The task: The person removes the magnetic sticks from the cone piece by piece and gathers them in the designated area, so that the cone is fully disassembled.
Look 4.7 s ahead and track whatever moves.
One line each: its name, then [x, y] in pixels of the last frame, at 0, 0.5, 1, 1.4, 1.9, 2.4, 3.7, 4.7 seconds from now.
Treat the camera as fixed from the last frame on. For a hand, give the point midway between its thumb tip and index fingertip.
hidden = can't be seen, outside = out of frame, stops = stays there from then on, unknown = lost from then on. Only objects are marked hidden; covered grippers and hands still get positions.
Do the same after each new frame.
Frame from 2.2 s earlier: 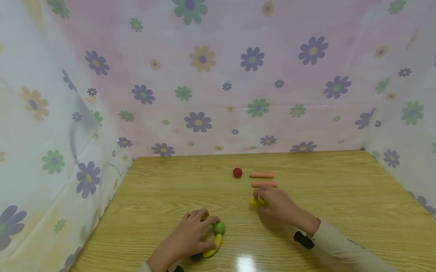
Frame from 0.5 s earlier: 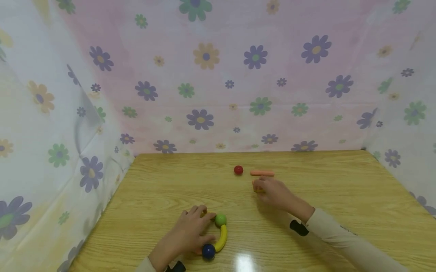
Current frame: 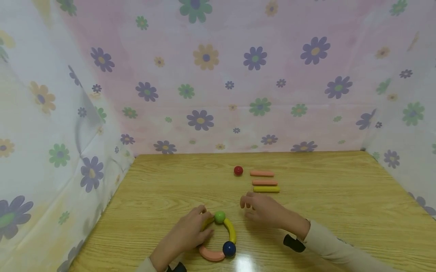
curved yellow magnetic stick: [231, 230] [230, 229] [232, 226] [233, 224] [234, 222] [235, 221] [240, 217] [241, 220]
curved yellow magnetic stick: [207, 222] [208, 225] [211, 249] [212, 248] [212, 249] [212, 248] [213, 227] [217, 225]
green magnetic ball: [219, 217] [218, 221] [218, 225] [220, 226] [220, 226] [221, 226] [227, 225] [228, 225]
dark blue magnetic ball: [230, 249] [236, 251] [248, 244] [248, 243] [249, 244] [249, 243] [230, 262] [227, 266]
dark blue magnetic ball: hidden [202, 252] [219, 263] [221, 263] [220, 263] [220, 263] [201, 247] hidden
curved salmon magnetic stick: [211, 256] [219, 264] [240, 262] [241, 262] [241, 263] [241, 263] [210, 263] [208, 263]
left hand: [218, 226] [219, 225] [226, 229] [226, 230] [227, 231] [227, 231] [221, 228] [232, 226]
right hand: [248, 212] [232, 232] [234, 228] [237, 226] [238, 224] [239, 223] [245, 218] [246, 223]

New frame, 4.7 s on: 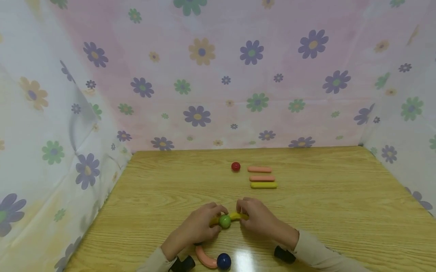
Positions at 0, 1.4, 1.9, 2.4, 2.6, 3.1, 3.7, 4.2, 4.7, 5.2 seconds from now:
curved yellow magnetic stick: [238, 216] [279, 185] [288, 175] [289, 170] stops
green magnetic ball: [225, 221] [224, 222] [224, 223] [224, 223] [224, 223] [224, 223] [224, 224] [228, 224] [231, 226] [231, 229]
dark blue magnetic ball: [224, 261] [222, 262] [222, 262] [222, 262] [222, 261] [222, 262] [221, 263] [212, 259] [212, 260] [208, 261]
curved salmon magnetic stick: [204, 259] [202, 259] [202, 259] [201, 259] [201, 259] [202, 260] [202, 259] [199, 252] stops
left hand: [229, 222] [230, 225] [227, 225] [225, 225] [223, 224] [220, 226] [213, 227] [217, 222] stops
right hand: [242, 219] [281, 187] [292, 177] [293, 171] [294, 169] [285, 172] [265, 203] [246, 226] [233, 230] [231, 233]

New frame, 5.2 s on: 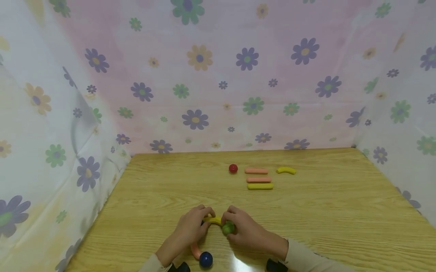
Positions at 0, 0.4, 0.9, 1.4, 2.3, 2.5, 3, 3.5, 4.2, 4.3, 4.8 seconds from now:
green magnetic ball: [229, 228] [235, 221] [237, 217] [236, 212] [226, 183] [222, 178] [217, 168] stops
right hand: [229, 233] [235, 224] [237, 221] [237, 215] [227, 186] [224, 180] [219, 171] [219, 172] [221, 172] stops

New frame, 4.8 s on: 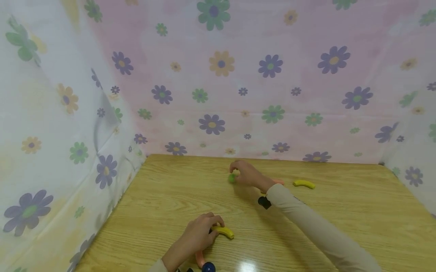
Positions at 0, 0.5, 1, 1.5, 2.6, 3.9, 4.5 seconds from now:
curved yellow magnetic stick: [225, 231] [225, 232] [229, 232] [229, 232] [236, 236] [252, 233] [275, 226]
dark blue magnetic ball: hidden hidden [214, 231] [212, 233] [219, 238] [224, 242] [224, 242]
left hand: [226, 232] [226, 233] [229, 234] [224, 234] [223, 241] [230, 246] [230, 246]
right hand: [236, 176] [235, 177] [244, 188] [241, 215] [236, 238] [255, 235] [281, 228]

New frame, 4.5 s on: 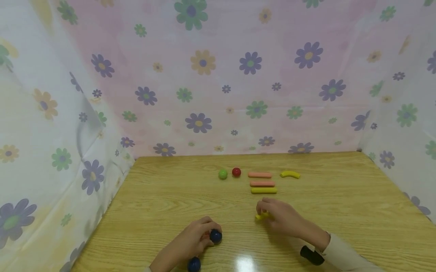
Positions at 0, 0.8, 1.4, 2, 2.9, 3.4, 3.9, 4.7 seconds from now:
curved yellow magnetic stick: [263, 216] [286, 195] [290, 186] [292, 182] stops
dark blue magnetic ball: [215, 236] [216, 235] [216, 235] [217, 235] [223, 237] [225, 236] [224, 236] [228, 245]
right hand: [270, 218] [290, 198] [294, 186] [296, 183] [284, 193] [266, 211] [245, 230] [229, 249]

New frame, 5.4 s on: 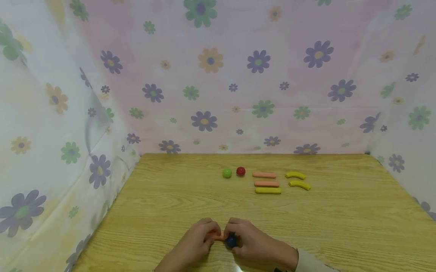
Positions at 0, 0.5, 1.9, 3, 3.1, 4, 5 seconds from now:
dark blue magnetic ball: [232, 240] [237, 232] [241, 187] [241, 182] stops
right hand: [231, 246] [237, 238] [242, 190] [242, 184] [243, 184] [243, 184] [245, 189]

